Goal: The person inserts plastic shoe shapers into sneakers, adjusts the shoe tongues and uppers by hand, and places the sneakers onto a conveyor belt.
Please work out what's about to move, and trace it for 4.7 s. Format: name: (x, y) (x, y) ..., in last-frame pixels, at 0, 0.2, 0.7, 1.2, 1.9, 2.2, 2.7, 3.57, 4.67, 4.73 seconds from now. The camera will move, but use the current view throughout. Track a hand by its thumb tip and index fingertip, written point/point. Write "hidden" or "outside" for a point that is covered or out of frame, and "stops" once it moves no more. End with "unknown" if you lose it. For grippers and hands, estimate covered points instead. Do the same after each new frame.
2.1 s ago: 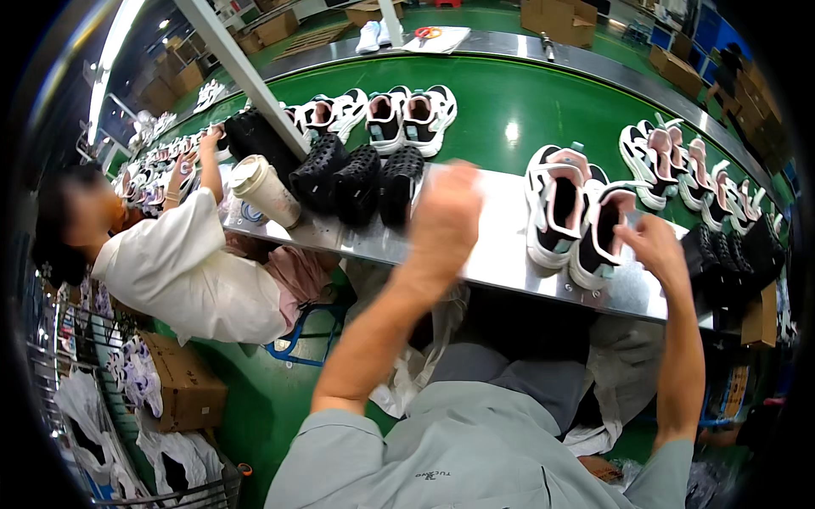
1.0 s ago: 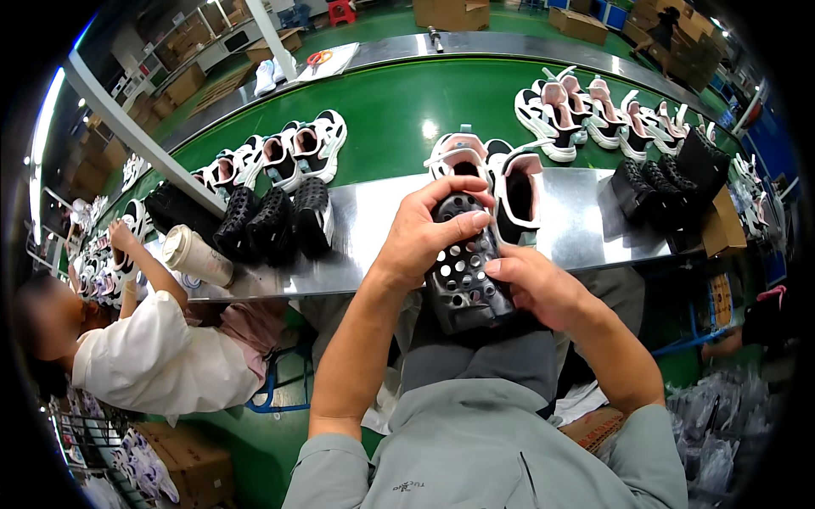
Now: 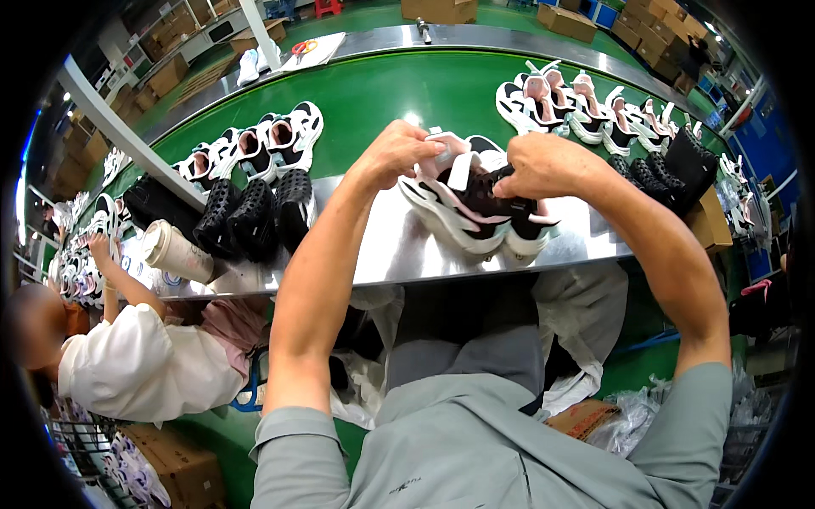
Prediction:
white and black sneaker with pink lining: (452, 204) (455, 205) (461, 212) (444, 195) (440, 142) (351, 115) (336, 128) stops
white and black sneaker with pink lining: (525, 216) (525, 216) (525, 216) (525, 216) (493, 152) (395, 118) (380, 121) stops
white and black sneaker with pink lining: (525, 107) (525, 107) (525, 107) (525, 107) (525, 107) (525, 107) (521, 116) (469, 208) (508, 211) (508, 211)
white and black sneaker with pink lining: (554, 94) (554, 94) (554, 94) (554, 94) (554, 94) (554, 94) (551, 101) (509, 196) (551, 214) (557, 215)
black perforated plastic shoe shaper: (490, 191) (465, 178) hidden hidden hidden hidden hidden hidden hidden hidden
left hand: (444, 147)/(441, 155) (454, 147)/(453, 156) (457, 154)/(454, 162) (457, 241)/(434, 195) (484, 197)/(471, 182) (377, 145)/(376, 127) (480, 223)/(466, 192) (464, 163)/(427, 132) (544, 156)/(529, 167) (553, 159)/(538, 168)
right hand: (499, 192)/(529, 180) (465, 198)/(494, 182) (465, 189)/(471, 170) (469, 202)/(480, 199) (542, 231)/(560, 213) (533, 232)/(551, 216) (534, 140)/(534, 105) (610, 197)/(617, 176) (610, 213)/(626, 222) (608, 209)/(627, 217)

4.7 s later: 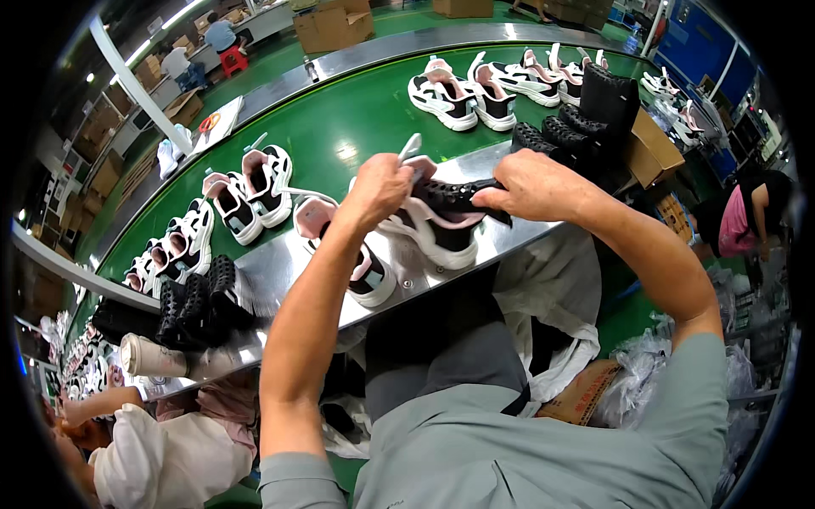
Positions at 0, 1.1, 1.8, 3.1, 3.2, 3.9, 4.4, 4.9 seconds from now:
white and black sneaker with pink lining: (350, 257) (350, 257) (352, 251) (395, 213) (395, 213) (395, 213) (421, 230) (425, 235)
white and black sneaker with pink lining: (433, 223) (459, 201) (453, 197) (464, 178) stops
black perforated plastic shoe shaper: (458, 199) (460, 179) hidden hidden hidden hidden hidden hidden
black perforated plastic shoe shaper: hidden hidden hidden (160, 296) (155, 282) (405, 266) (448, 209) (415, 209)
left hand: (409, 167)/(400, 182) (451, 193)/(428, 170) (379, 259)/(348, 238) (167, 307)/(151, 306) (161, 302)/(143, 300) (387, 208)/(378, 201) (409, 172)/(400, 174) (402, 183)/(398, 195)
right hand: (476, 200)/(510, 195) (481, 185)/(483, 177) (475, 195)/(475, 188) (456, 226)/(462, 228) (457, 224)/(462, 227) (434, 288)/(457, 233) (480, 213)/(500, 197) (427, 215)/(434, 196)

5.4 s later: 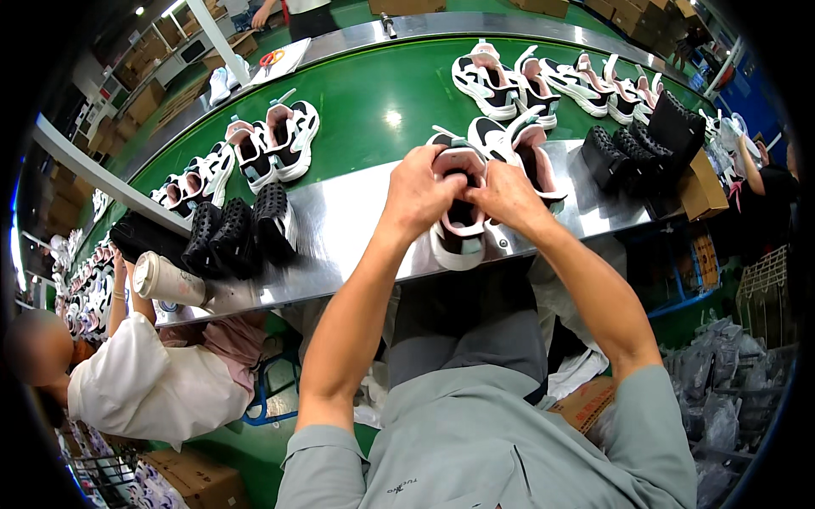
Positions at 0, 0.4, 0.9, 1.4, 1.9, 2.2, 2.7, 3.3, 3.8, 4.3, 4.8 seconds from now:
white and black sneaker with pink lining: (457, 207) (441, 206) (447, 207) (433, 238) (465, 261) (465, 267) (461, 253) (395, 192) stops
white and black sneaker with pink lining: (525, 155) (525, 155) (525, 155) (525, 155) (525, 155) (525, 155) (525, 155) (519, 178) (537, 178) (530, 185) (525, 173)
left hand: (456, 178)/(448, 153) (418, 185)/(408, 166) (448, 188)/(456, 180) (429, 250)/(413, 259) (419, 294)/(418, 230) (425, 281)/(459, 217) (418, 251)/(437, 196) (512, 173)/(485, 161) (517, 175)/(517, 149) (503, 183)/(509, 179) (500, 183)/(478, 175)
right hand: (462, 199)/(483, 189) (464, 177)/(448, 165) (485, 132)/(473, 135) (480, 170)/(466, 178) (512, 262)/(516, 259) (505, 274)/(512, 267) (481, 245)/(492, 245) (532, 172)/(554, 143) (531, 185)/(553, 147) (530, 190)/(529, 204) (495, 205)/(494, 211)

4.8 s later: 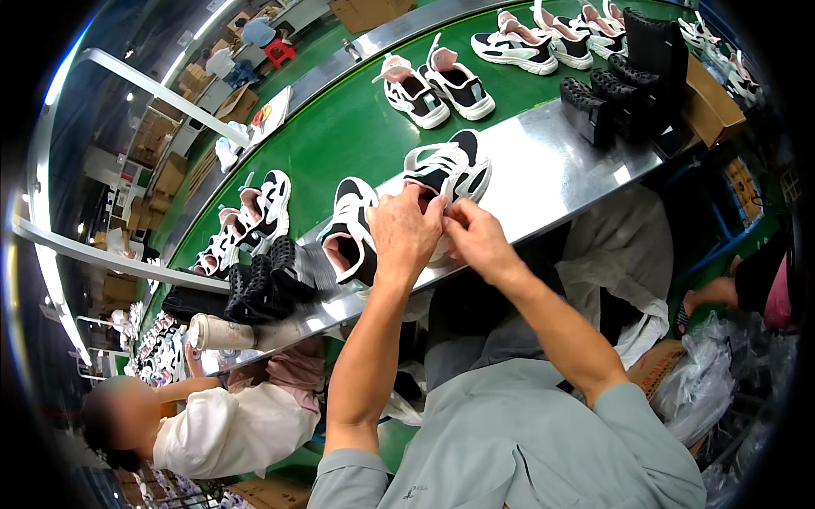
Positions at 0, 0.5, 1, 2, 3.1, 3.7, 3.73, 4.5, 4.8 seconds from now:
white and black sneaker with pink lining: (350, 232) (350, 232) (350, 232) (366, 198) (299, 194) stops
white and black sneaker with pink lining: (446, 185) (443, 193) (444, 191) (412, 193) (338, 168) stops
white and black sneaker with pink lining: (413, 93) (413, 93) (413, 93) (413, 93) (417, 111) (444, 190) (439, 195) (397, 199) (397, 199)
white and black sneaker with pink lining: (458, 85) (458, 85) (458, 85) (458, 85) (453, 99) (466, 176) (466, 176) (492, 187) (503, 191)
black perforated plastic shoe shaper: hidden hidden hidden hidden hidden (638, 76) (637, 75) (530, 162) (526, 162)
left hand: (437, 197)/(418, 194) (424, 191)/(423, 203) (419, 185)/(425, 199) (428, 227)/(406, 224) (457, 112)/(438, 109) (440, 163)/(411, 120) (438, 163)/(414, 127) (455, 145)/(452, 159) (478, 140)/(488, 142)
right hand: (441, 219)/(447, 223) (453, 152)/(462, 159) (438, 183)/(443, 195) (455, 182)/(458, 164) (521, 185)/(526, 172) (643, 83)/(660, 76) (642, 85)/(659, 78) (552, 166)/(576, 167) (533, 159)/(571, 153)

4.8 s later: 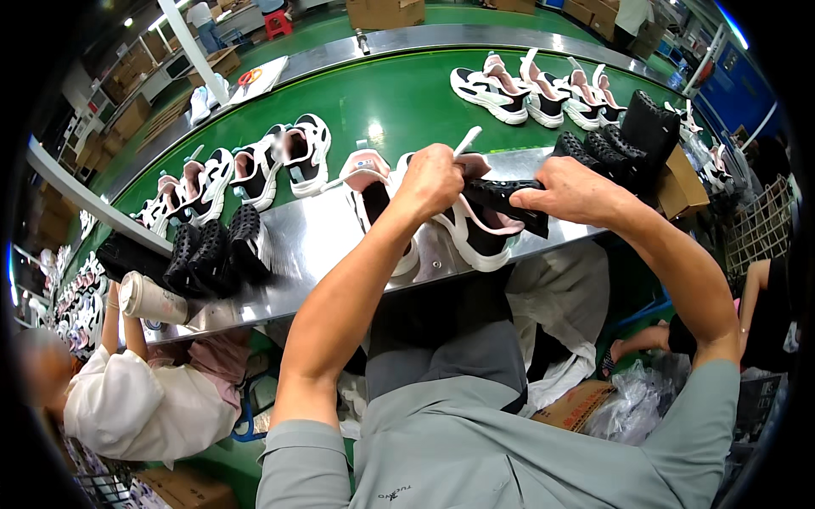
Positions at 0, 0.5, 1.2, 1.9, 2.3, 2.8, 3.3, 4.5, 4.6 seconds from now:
white and black sneaker with pink lining: (379, 210) (379, 210) (379, 210) (379, 210) (379, 210) (379, 210) (379, 210) (452, 205) (451, 196)
white and black sneaker with pink lining: (471, 223) (494, 211) (489, 201) (478, 186) (527, 179) stops
black perforated plastic shoe shaper: (504, 201) (502, 192) (489, 177) hidden hidden hidden hidden hidden hidden
black perforated plastic shoe shaper: hidden hidden hidden hidden (190, 246) (409, 203) (449, 253) (443, 172) hidden
left hand: (460, 167)/(468, 171) (487, 163)/(484, 167) (487, 190)/(462, 173) (318, 227)/(305, 211) (188, 272)/(178, 268) (421, 279)/(407, 247) (429, 198)/(428, 187) (435, 165)/(420, 145) (450, 188)/(414, 168)
right hand: (514, 200)/(550, 203) (505, 210)/(530, 201) (503, 189)/(513, 182) (499, 170)/(518, 157) (482, 201)/(486, 197) (435, 216)/(417, 222) (465, 294)/(493, 251) (454, 182)/(459, 171) (467, 169)/(476, 139)

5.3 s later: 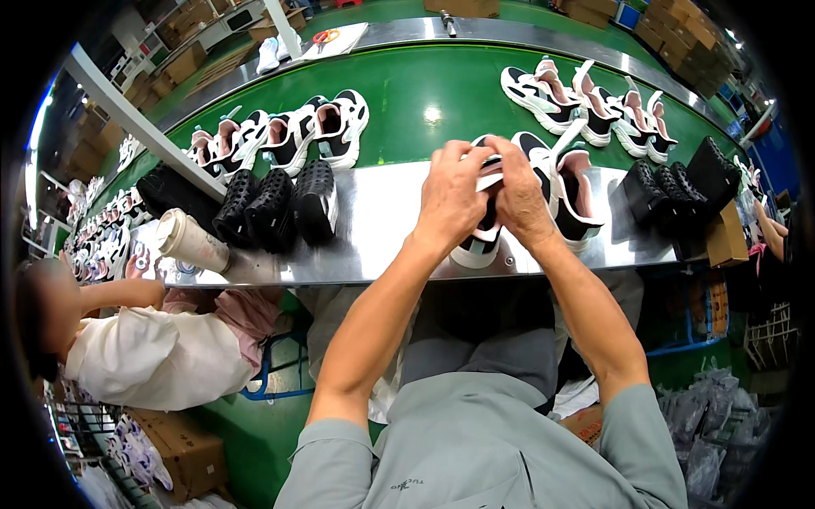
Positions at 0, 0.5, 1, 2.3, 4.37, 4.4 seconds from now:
white and black sneaker with pink lining: (479, 206) (490, 207) (493, 211) (524, 291) (489, 164) (489, 164)
white and black sneaker with pink lining: (567, 191) (567, 191) (567, 191) (567, 191) (558, 206) (558, 207)
left hand: (482, 179)/(488, 151) (474, 181)/(484, 169) (496, 219)/(500, 213) (448, 288)/(500, 249) (547, 199)/(545, 188) (544, 197)/(536, 184)
right hand: (501, 175)/(493, 139) (533, 163)/(528, 156) (536, 173)/(528, 162) (542, 309)/(551, 310) (548, 225)/(559, 226) (545, 225)/(556, 227)

